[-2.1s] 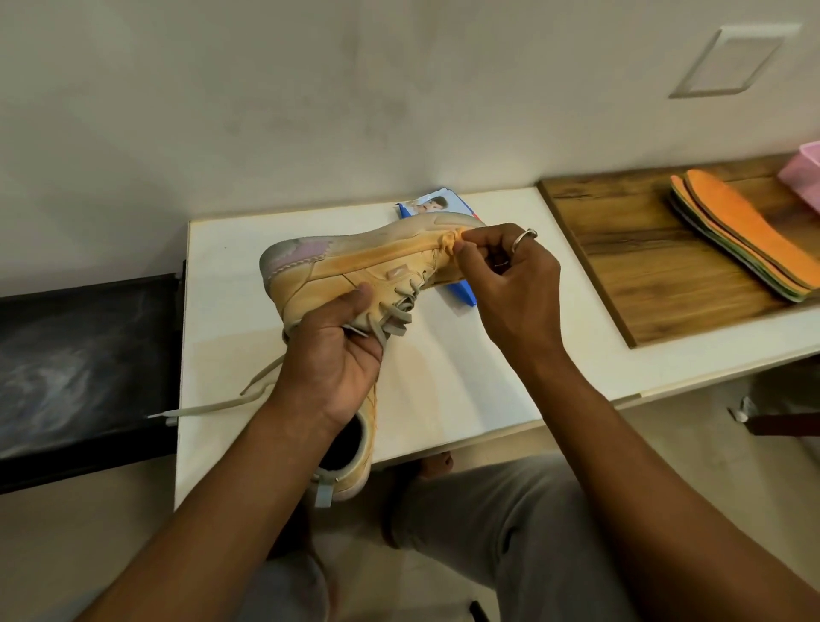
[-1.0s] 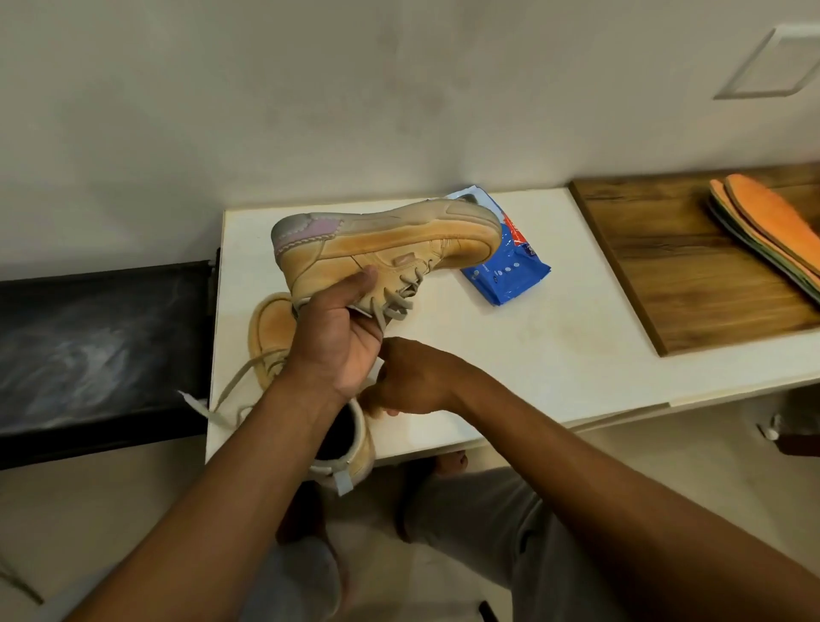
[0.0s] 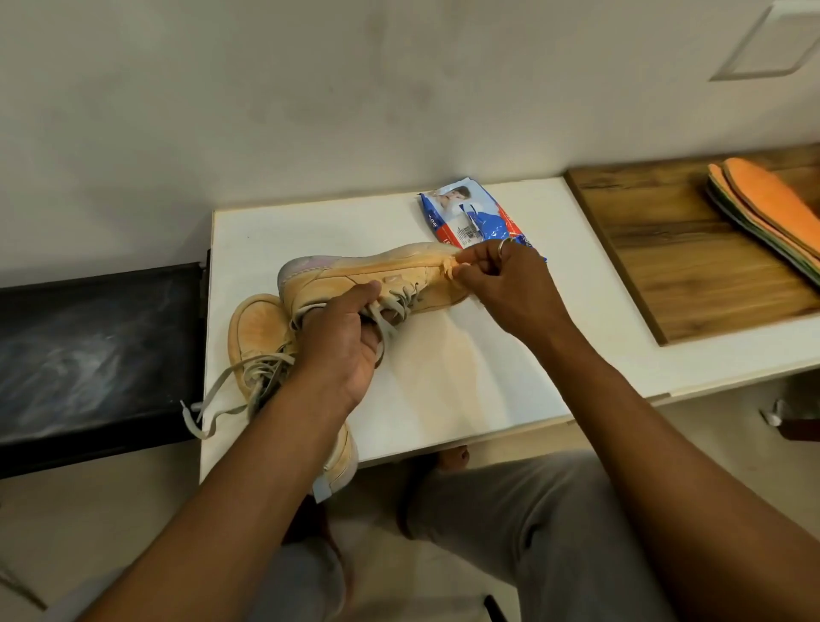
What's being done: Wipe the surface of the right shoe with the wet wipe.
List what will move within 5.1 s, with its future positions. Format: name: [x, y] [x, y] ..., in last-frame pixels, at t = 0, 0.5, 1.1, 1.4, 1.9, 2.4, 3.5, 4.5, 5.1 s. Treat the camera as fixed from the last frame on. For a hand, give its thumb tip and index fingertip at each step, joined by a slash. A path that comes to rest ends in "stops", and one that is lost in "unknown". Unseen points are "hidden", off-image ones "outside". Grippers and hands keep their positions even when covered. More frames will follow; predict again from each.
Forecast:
tan lace-up sneaker: [372, 280] [374, 278] [371, 281] [369, 284] [364, 281] [399, 230] [442, 237] [422, 328] [414, 332]
small orange-stained wet wipe: [450, 267] [443, 260] [421, 263] [413, 265] [394, 271] [423, 243] [464, 234] [419, 283] [414, 285]
left hand: [381, 284]/[370, 277] [370, 273]/[364, 315] [363, 279]/[361, 318] [362, 285]/[361, 319] [359, 283]/[362, 303] [336, 251]/[353, 245] [417, 271]/[435, 265] [436, 325]/[440, 322] [422, 308]/[432, 312]
right hand: [456, 265]/[458, 259] [451, 256]/[454, 254] [433, 252]/[427, 251] [426, 251]/[422, 254] [403, 260]/[399, 258] [439, 239]/[435, 238] [479, 232]/[470, 225] [424, 277]/[421, 268] [416, 285]/[424, 280]

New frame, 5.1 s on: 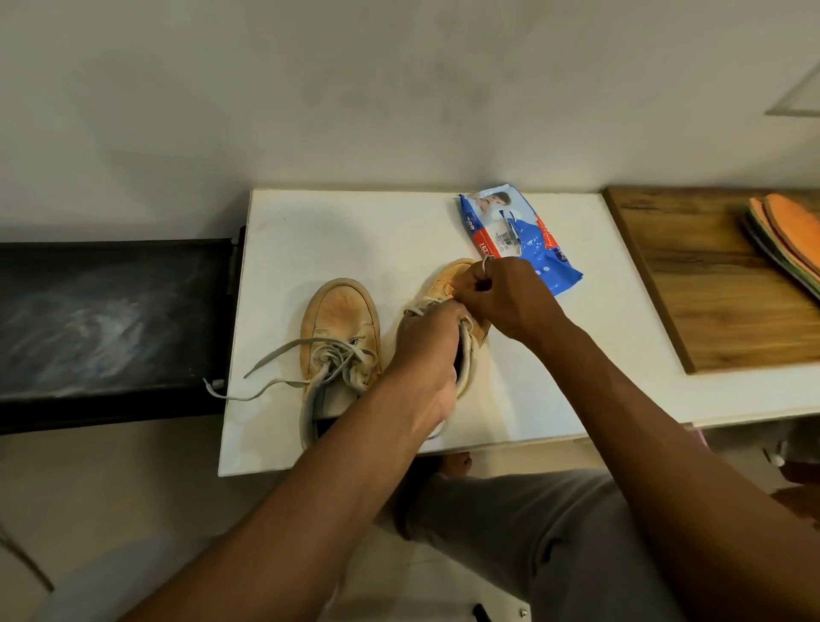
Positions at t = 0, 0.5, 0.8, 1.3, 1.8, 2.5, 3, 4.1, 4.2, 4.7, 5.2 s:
tan lace-up sneaker: [451, 333] [452, 334] [450, 333] [450, 333] [447, 330] [447, 325] [442, 326] stops
small orange-stained wet wipe: [450, 286] [440, 269] [439, 270] [425, 278] [436, 278] [452, 257] [435, 258] [463, 263] [465, 284] [439, 263] [446, 278]
left hand: [462, 310]/[471, 315] [433, 304]/[462, 312] [428, 298]/[462, 305] [405, 281]/[463, 294] [405, 281]/[461, 297] [402, 279]/[450, 295] [402, 281]/[445, 296] [384, 281]/[432, 291] [383, 279]/[429, 287] [385, 280]/[436, 287] [391, 280]/[440, 289]
right hand: [453, 286]/[460, 282] [454, 256]/[456, 253] [449, 260]/[456, 257] [438, 263]/[444, 267] [444, 270]/[449, 268] [458, 247]/[460, 242] [455, 247]/[438, 248] [467, 259]/[462, 260] [479, 274]/[469, 278] [444, 255]/[447, 251] [452, 265]/[458, 268]

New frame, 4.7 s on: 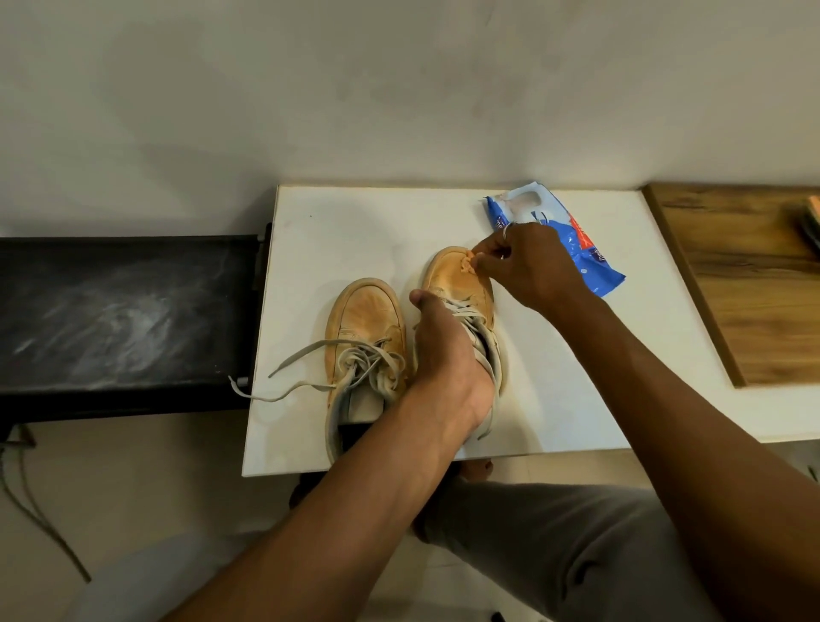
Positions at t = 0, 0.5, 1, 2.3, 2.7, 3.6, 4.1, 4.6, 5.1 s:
small orange-stained wet wipe: [469, 263] [475, 279] [458, 260] [470, 283] [453, 265] [446, 258] [468, 284] [452, 261] [434, 283]
left hand: [414, 281]/[467, 288] [421, 281]/[471, 291] [425, 285]/[480, 295] [414, 284]/[469, 280] [420, 286]/[486, 295] [414, 285]/[478, 286] [412, 283]/[472, 282] [423, 282]/[484, 297] [422, 284]/[482, 282]
right hand: [475, 254]/[477, 251] [482, 266]/[488, 268] [470, 248]/[453, 242] [473, 273]/[488, 268] [466, 254]/[456, 253] [455, 249]/[439, 240] [472, 276]/[488, 265] [463, 246]/[453, 241] [433, 269]/[417, 276]

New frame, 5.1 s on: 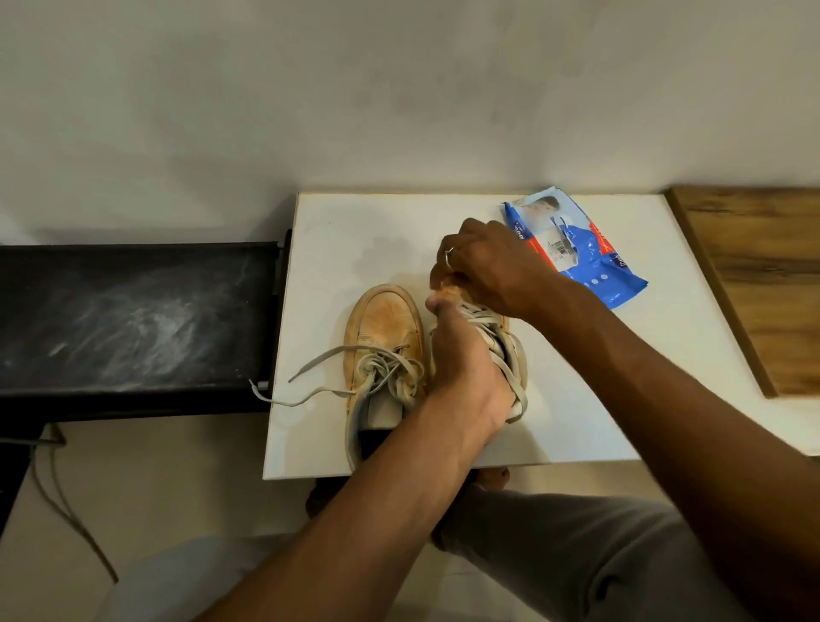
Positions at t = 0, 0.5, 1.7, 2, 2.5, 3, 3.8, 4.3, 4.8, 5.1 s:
small orange-stained wet wipe: [448, 290] [440, 289] [504, 295] [497, 285] [485, 278] [508, 331] [492, 296] [498, 314] [500, 328] [490, 314]
left hand: [437, 291]/[497, 290] [428, 290]/[491, 290] [430, 288]/[482, 293] [434, 286]/[487, 292] [430, 288]/[487, 291] [426, 291]/[489, 297] [460, 301]/[486, 300] [458, 303]/[479, 301] [461, 302]/[483, 300] [456, 301]/[476, 301]
right hand: [448, 276]/[431, 283] [441, 273]/[431, 283] [509, 294]/[513, 289] [503, 277]/[504, 283] [496, 270]/[502, 276] [500, 318]/[505, 323] [498, 289]/[507, 295] [496, 306]/[503, 312] [491, 316]/[500, 323] [489, 304]/[496, 312]

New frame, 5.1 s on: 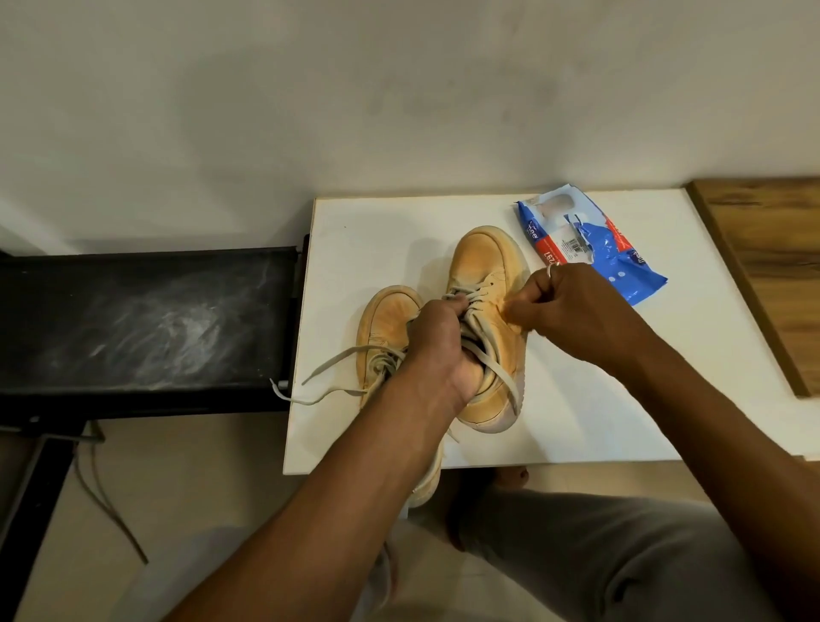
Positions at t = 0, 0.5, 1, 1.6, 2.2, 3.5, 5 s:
small orange-stained wet wipe: [505, 312] [509, 326] [508, 310] [499, 333] [493, 314] [533, 293] [511, 319]
right hand: [503, 302]/[511, 310] [502, 316]/[513, 323] [507, 301]/[513, 309] [491, 302]/[500, 308] [497, 310]/[496, 296] [541, 289]/[536, 278] [506, 319]/[508, 310]

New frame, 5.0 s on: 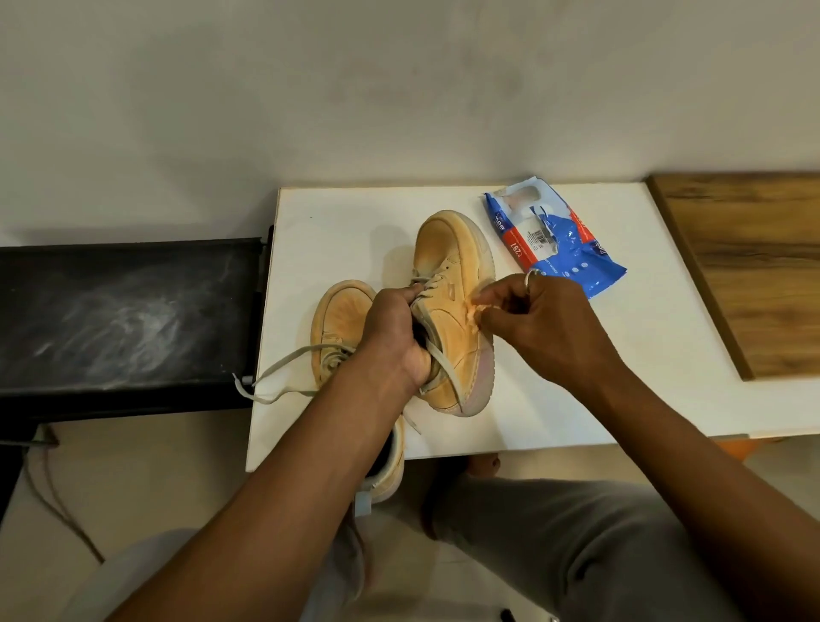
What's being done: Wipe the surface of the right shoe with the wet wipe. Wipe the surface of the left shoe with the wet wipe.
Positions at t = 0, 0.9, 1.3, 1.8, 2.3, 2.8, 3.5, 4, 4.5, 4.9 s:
tan lace-up sneaker: [452, 312] [465, 320] [474, 326] [476, 326] [484, 327] stops
tan lace-up sneaker: [343, 367] [343, 367] [343, 367] [343, 367] [343, 367] [343, 367] [354, 400] [349, 378] [343, 371] [307, 353]
small orange-stained wet wipe: [477, 310] [487, 302] [513, 287] [507, 288] [484, 257] [349, 386] [352, 371] [359, 371] [364, 373] [342, 304]
left hand: [424, 290]/[450, 290] [461, 271]/[491, 286] [504, 287]/[505, 308] [508, 317]/[505, 310] [418, 309]/[433, 326] [311, 451]/[321, 422] [350, 457]/[350, 436] [346, 400]/[354, 365] [320, 357]/[357, 348] [280, 350]/[307, 348]
right hand: [472, 311]/[474, 302] [485, 306]/[482, 286] [509, 288]/[503, 271] [509, 285]/[503, 276] [487, 254]/[474, 240] [342, 386]/[331, 375] [345, 381]/[337, 368] [349, 378]/[339, 367] [357, 381]/[343, 376] [358, 301]/[340, 275]

